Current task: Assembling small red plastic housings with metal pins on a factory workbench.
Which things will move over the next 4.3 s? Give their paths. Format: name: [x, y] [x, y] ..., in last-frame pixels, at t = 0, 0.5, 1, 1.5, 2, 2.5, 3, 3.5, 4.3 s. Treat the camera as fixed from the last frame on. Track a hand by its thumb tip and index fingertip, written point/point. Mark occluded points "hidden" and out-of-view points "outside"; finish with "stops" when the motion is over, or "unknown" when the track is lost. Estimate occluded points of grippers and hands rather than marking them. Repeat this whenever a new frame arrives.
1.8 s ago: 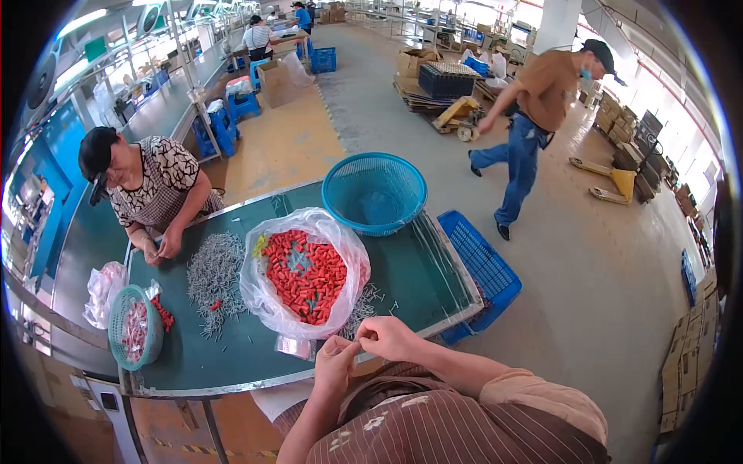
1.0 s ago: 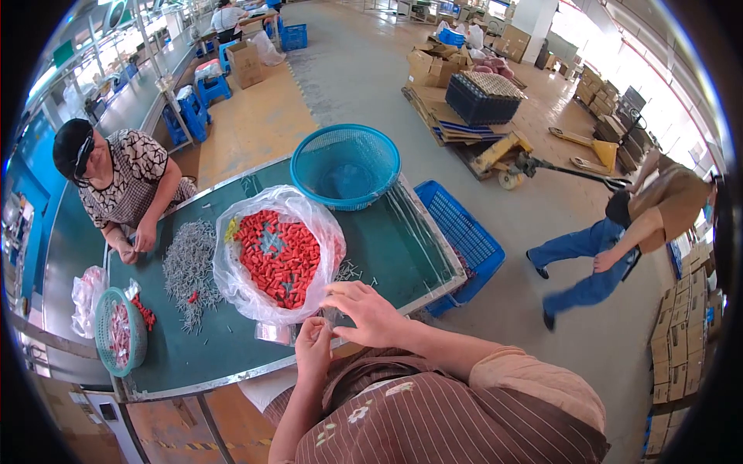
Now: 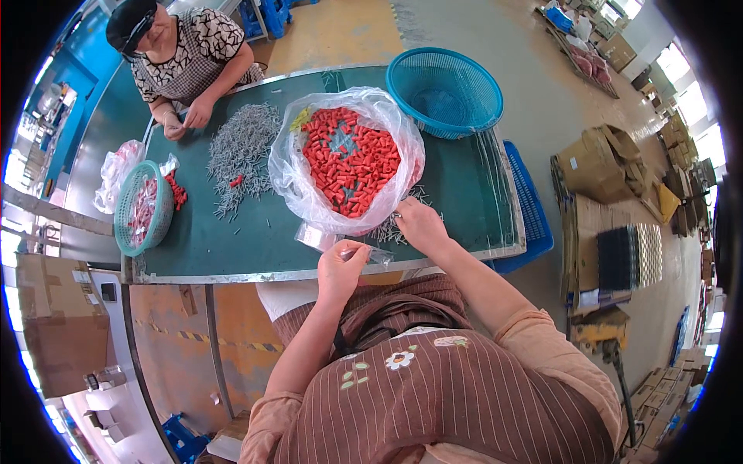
small clear plastic bag: [373, 255] [382, 253] [382, 254] [383, 254] [387, 252] [397, 242] [396, 240] [395, 236] [359, 235]
pinch of metal pins: hidden [413, 208] [417, 207] [420, 203] [422, 203] [395, 231] hidden hidden hidden
left hand: [366, 249]/[366, 251] [374, 250]/[373, 251] [375, 250]/[373, 252] [375, 249]/[372, 250] [377, 245]/[374, 247] [398, 236]/[389, 237] [398, 234]/[394, 238] [391, 232]/[390, 233] [356, 229]/[356, 234]
right hand: [398, 222]/[400, 214] [419, 209]/[415, 206] [424, 202]/[419, 202] [425, 201]/[422, 200] [430, 203]/[429, 196] [403, 231]/[398, 227] [403, 234]/[398, 226] [409, 244]/[404, 240] [365, 194]/[362, 186]

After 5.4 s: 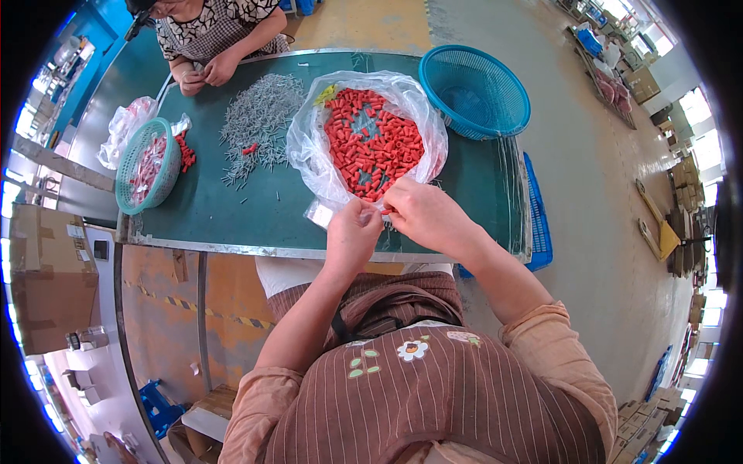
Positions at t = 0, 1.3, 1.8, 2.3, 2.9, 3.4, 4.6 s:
small clear plastic bag: [382, 218] [397, 224] [405, 231] [408, 227] [408, 215] [407, 220] [405, 222]
small red plastic housings: [385, 211] hidden hidden [409, 227] [408, 216] hidden hidden
left hand: [377, 214]/[373, 214] [393, 214]/[392, 219] [402, 221]/[397, 235] [401, 215]/[408, 228] [409, 221]/[403, 210] [405, 221]/[405, 223] [402, 221]/[400, 224]
right hand: [395, 213]/[395, 205] [414, 223]/[411, 217] [417, 234]/[416, 229] [425, 228]/[422, 222] [432, 215]/[430, 209] [423, 228]/[420, 218] [417, 228]/[419, 221]

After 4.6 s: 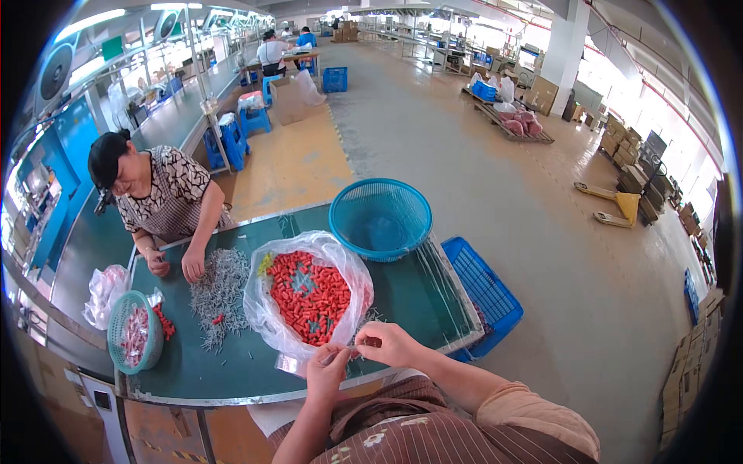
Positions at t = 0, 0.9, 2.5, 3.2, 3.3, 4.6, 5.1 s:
small clear plastic bag: [352, 349] [464, 271] hidden hidden hidden hidden hidden
small clear plastic bag: hidden hidden [358, 352] [361, 346] [361, 347] [344, 357] hidden
left hand: [349, 350]/[348, 352] [347, 349]/[351, 338] [347, 349]/[350, 362] [349, 347]/[351, 346] [350, 348]/[351, 347] [342, 353]/[342, 355] [336, 372]/[334, 372]
right hand: [362, 351]/[362, 345] [461, 274]/[461, 265] [363, 344]/[364, 343] [365, 339]/[358, 328] [365, 340]/[358, 329] [350, 348]/[348, 344] [311, 338]/[311, 332]

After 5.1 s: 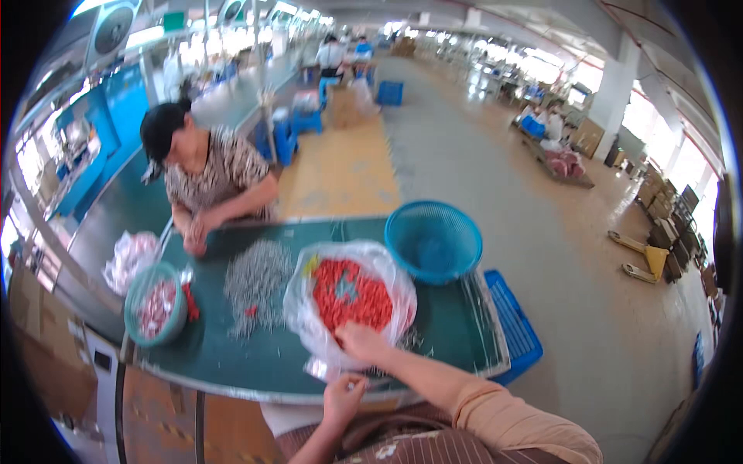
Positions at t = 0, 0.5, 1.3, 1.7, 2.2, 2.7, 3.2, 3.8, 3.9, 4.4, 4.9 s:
small clear plastic bag: hidden hidden [362, 364] [371, 371] [374, 374] [367, 371] [371, 358] [384, 365] [385, 366] [387, 374] [375, 371]
small red plastic housings: hidden hidden [366, 364] [374, 370] [382, 376] hidden hidden hidden hidden [392, 375] [380, 371]
left hand: [366, 382]/[364, 382] [373, 378]/[370, 377] [370, 364]/[363, 363] [378, 370]/[372, 369] [372, 373]/[370, 374] [369, 371]/[365, 373] [376, 359]/[370, 359] [388, 360]/[388, 365] [384, 362]/[386, 367] [378, 369]/[378, 374] [370, 370]/[371, 374]
right hand: [345, 343]/[347, 337] [353, 345]/[355, 341] [374, 370]/[372, 362] [384, 372]/[385, 369] [371, 347]/[370, 342] [365, 341]/[365, 336] [382, 363]/[371, 353] [395, 372]/[388, 366] [391, 375]/[386, 368] [416, 365]/[414, 353] [409, 347]/[409, 343]

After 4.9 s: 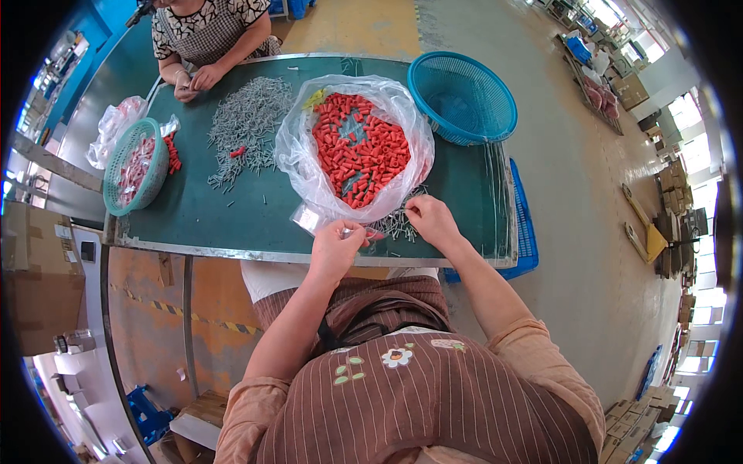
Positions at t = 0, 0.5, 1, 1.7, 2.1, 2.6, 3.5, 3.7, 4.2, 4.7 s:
small clear plastic bag: [370, 234] [377, 236] [377, 235] [378, 232] [387, 229] [388, 225] [396, 241] [396, 243] [401, 236] [405, 227]
pinch of metal pins: hidden [414, 215] [417, 209] [414, 211] [395, 226] hidden hidden hidden hidden hidden
small red plastic housings: [376, 235] [384, 239] [383, 237] [385, 235] hidden hidden hidden hidden [407, 242] [412, 243]
left hand: [365, 232]/[365, 238] [372, 234]/[371, 238] [373, 233]/[371, 237] [377, 232]/[372, 234] [394, 232]/[386, 232] [393, 227]/[388, 229] [405, 244]/[398, 240] [405, 243]/[396, 241] [403, 236]/[402, 234] [395, 229]/[393, 231]
right hand: [410, 213]/[410, 208] [420, 212]/[417, 209] [423, 209]/[418, 207] [420, 211]/[416, 209] [410, 236]/[407, 233] [413, 234]/[407, 232] [416, 245]/[415, 237] [416, 244]/[416, 237] [417, 234]/[419, 222] [420, 229]/[420, 215]

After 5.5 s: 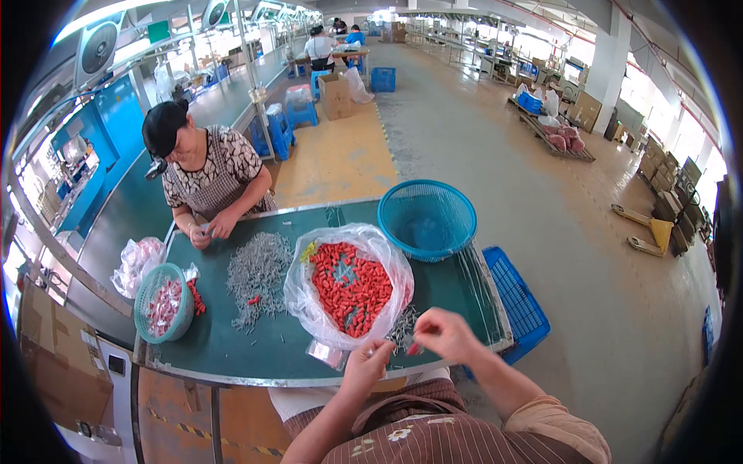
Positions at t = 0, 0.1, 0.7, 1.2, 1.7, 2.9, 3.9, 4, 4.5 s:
small clear plastic bag: [414, 346] [451, 315] hidden hidden hidden hidden hidden hidden hidden
small clear plastic bag: hidden hidden [393, 341] [391, 341] [388, 333] [387, 341] [390, 363] stops
small red plastic housings: [413, 349] [451, 317] hidden hidden hidden hidden hidden hidden hidden
left hand: [391, 345]/[393, 348] [378, 341]/[387, 339] [396, 345]/[396, 329] [389, 343]/[390, 338] [389, 343]/[387, 353] [392, 345]/[389, 348] [381, 371]/[379, 372] [376, 373]/[373, 372] [377, 372]/[373, 369]
right hand: [421, 336]/[423, 330] [465, 303]/[466, 300] [408, 343]/[402, 333] [398, 339]/[397, 335] [397, 334]/[398, 333] [397, 340]/[401, 334] [416, 355]/[415, 351] [423, 347]/[425, 344] [419, 344]/[421, 341]

